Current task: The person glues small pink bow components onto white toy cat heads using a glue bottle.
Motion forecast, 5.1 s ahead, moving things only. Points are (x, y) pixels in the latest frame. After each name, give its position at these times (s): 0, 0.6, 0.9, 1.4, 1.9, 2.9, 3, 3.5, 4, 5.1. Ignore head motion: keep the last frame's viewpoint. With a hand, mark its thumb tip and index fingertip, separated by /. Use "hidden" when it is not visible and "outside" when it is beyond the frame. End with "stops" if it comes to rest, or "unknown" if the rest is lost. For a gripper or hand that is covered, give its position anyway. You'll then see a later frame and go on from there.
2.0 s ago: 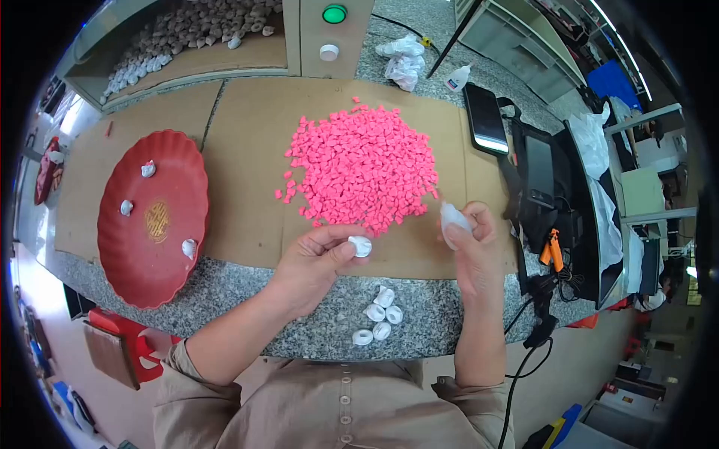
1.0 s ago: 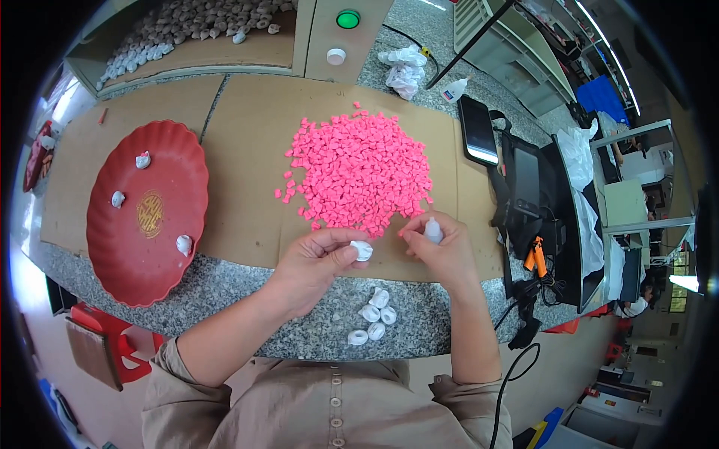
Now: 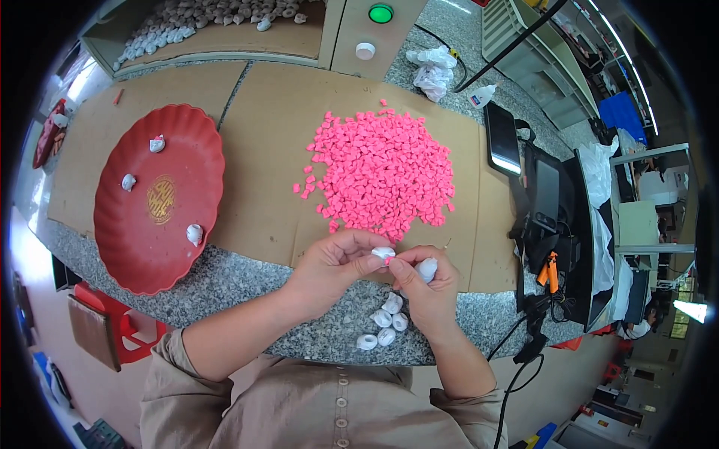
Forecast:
translucent glue bottle: (427, 269) (423, 272) (421, 270) (423, 265) (425, 269) (445, 244) (453, 238) (466, 256) (452, 268) (448, 279)
white toy cat head: (383, 254) (382, 257) (378, 259) (377, 251) (389, 257) (151, 223) stops
white toy cat head: (392, 303) (392, 303) (392, 303) (392, 303) (392, 303) (398, 301) (399, 300) (370, 247) (372, 250) (372, 252)
left hand: (378, 259)/(387, 246) (382, 264)/(387, 249) (377, 261)/(386, 251) (377, 254)/(385, 245) (385, 256)/(393, 250) (394, 309)/(392, 289) (392, 303)/(392, 283) (374, 260)/(380, 233) (376, 264)/(382, 241) (376, 265)/(381, 244)
right hand: (396, 262)/(398, 258) (395, 263)/(400, 254) (391, 262)/(390, 255) (393, 261)/(392, 251) (396, 262)/(397, 256) (458, 237)/(455, 219) (455, 237)/(459, 217) (466, 258)/(470, 239) (448, 270)/(460, 251) (432, 281)/(453, 261)

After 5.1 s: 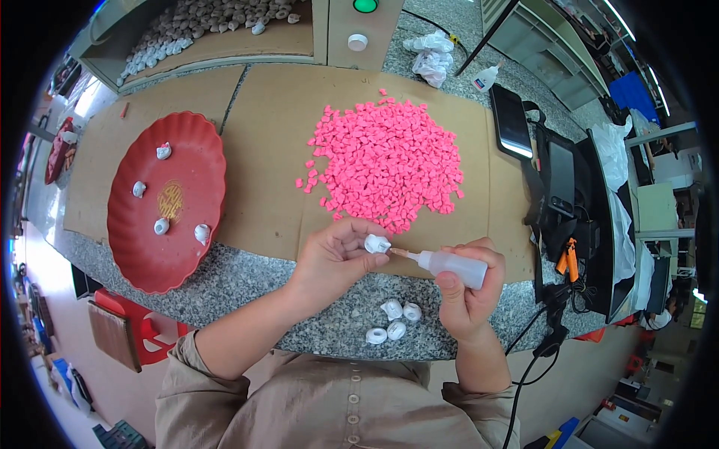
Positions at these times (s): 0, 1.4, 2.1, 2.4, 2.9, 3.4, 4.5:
translucent glue bottle: (455, 268) (463, 265) (459, 257) (460, 260) (473, 222) (492, 224) (457, 238)
white toy cat head: (376, 244) (375, 243) (376, 244) (376, 244) (366, 233) (365, 237) (374, 241)
right hand: (438, 271)/(460, 249) (444, 268)/(467, 246) (451, 257)/(464, 241) (453, 258)/(466, 242) (475, 220)/(480, 205) (470, 221)/(474, 215) (432, 233)/(436, 227)

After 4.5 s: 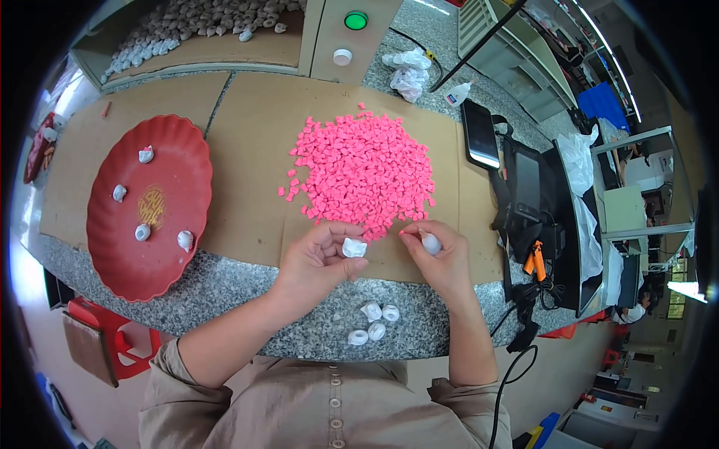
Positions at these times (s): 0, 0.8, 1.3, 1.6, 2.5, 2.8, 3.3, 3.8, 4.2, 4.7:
translucent glue bottle: (430, 244) (410, 263) (403, 260) (412, 259) (416, 238) (428, 237) (452, 252) (445, 262) (443, 263) (443, 268)
white toy cat head: (354, 247) (365, 255) (354, 254) (357, 256) (173, 153) stops
white toy cat head: (371, 311) (371, 311) (371, 311) (371, 311) (371, 311) (372, 308) (363, 244) (365, 248) stops
small pink bow: (402, 233) (370, 261) hidden hidden hidden hidden hidden hidden hidden hidden
left hand: (362, 261)/(360, 238) (364, 264)/(372, 248) (362, 257)/(368, 245) (370, 256)/(377, 247) (323, 280)/(329, 262) (367, 312)/(373, 298) (347, 238)/(366, 232) (352, 241)/(369, 235) stops
right hand: (407, 239)/(410, 234) (376, 265)/(381, 254) (373, 261)/(375, 252) (379, 259)/(383, 253) (421, 230)/(415, 218) (437, 231)/(430, 218) (457, 251)/(458, 234) (442, 260)/(450, 244) (437, 260)/(448, 246) (432, 266)/(447, 249)

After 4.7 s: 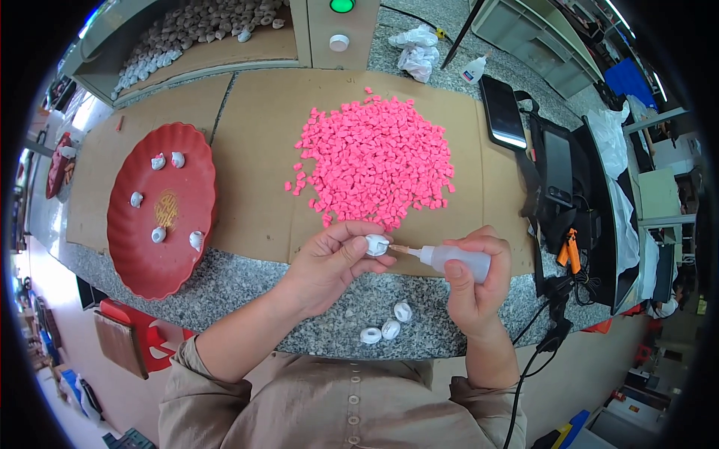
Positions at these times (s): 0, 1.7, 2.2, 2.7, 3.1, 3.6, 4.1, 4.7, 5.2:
translucent glue bottle: (458, 263) (457, 268) (462, 262) (460, 268) (459, 267) (493, 206) (464, 215) (438, 255) (433, 254)
left hand: (363, 238)/(383, 231) (363, 238)/(383, 231) (361, 238)/(381, 230) (362, 236)/(378, 232) (363, 237)/(380, 233) (363, 240)/(378, 232) (367, 240)/(382, 234) (373, 243)/(386, 233) (377, 249)/(390, 241)
right hand: (446, 261)/(462, 242) (444, 264)/(462, 247) (452, 256)/(467, 242) (445, 264)/(467, 247) (444, 262)/(466, 245) (488, 202)/(493, 190) (446, 209)/(452, 204) (403, 252)/(401, 246) (398, 254)/(401, 247)

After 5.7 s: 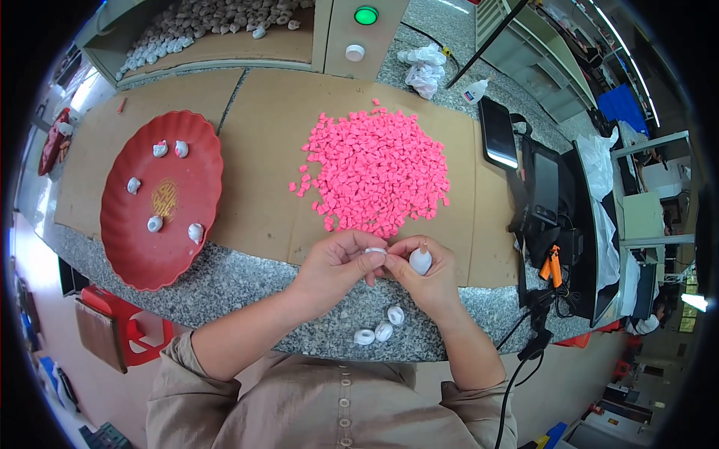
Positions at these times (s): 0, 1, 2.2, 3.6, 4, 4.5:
translucent glue bottle: (420, 260) (433, 234) (473, 255) (460, 268) (455, 275) (460, 277)
white toy cat head: (375, 253) (185, 177) (187, 223) stops
white toy cat head: (364, 336) (364, 336) (383, 243) stops
left hand: (379, 256)/(386, 247) (200, 183)/(195, 173) (370, 238)/(389, 229) stops
right hand: (390, 257)/(393, 252) (439, 224)/(425, 220) (469, 256)/(477, 237) (448, 267)/(466, 249) (435, 277)/(464, 256) (435, 280)/(468, 259)

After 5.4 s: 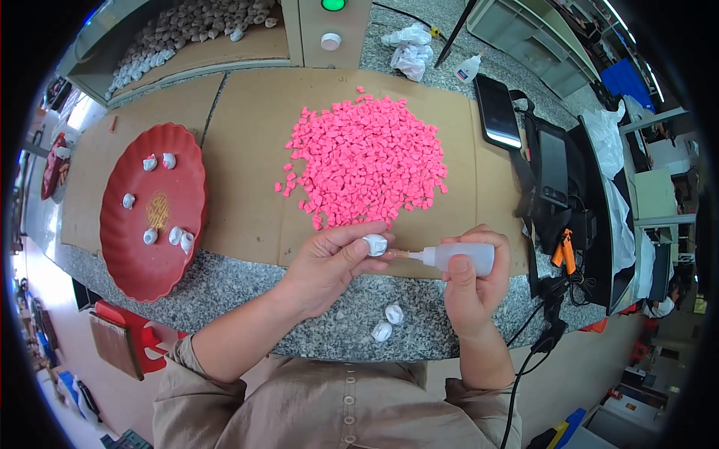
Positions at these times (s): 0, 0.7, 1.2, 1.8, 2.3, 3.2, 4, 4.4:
translucent glue bottle: (462, 257) (462, 249) (466, 250) (472, 244) (466, 216) (460, 239) (430, 261) (424, 256)
small pink bow: hidden hidden hidden hidden hidden (416, 234) (384, 251) hidden
left hand: (364, 241)/(384, 224) (363, 242)/(384, 225) (365, 243)/(383, 227) (365, 241)/(384, 227) (370, 253)/(389, 242) (367, 241)/(384, 227) (373, 248)/(389, 233) (374, 247)/(387, 233)
right hand: (456, 256)/(469, 238) (456, 246)/(465, 233) (460, 247)/(471, 232) (476, 236)/(481, 224) (461, 210)/(466, 201) (420, 232)/(417, 228) (392, 253)/(396, 245) (387, 251)/(388, 243)

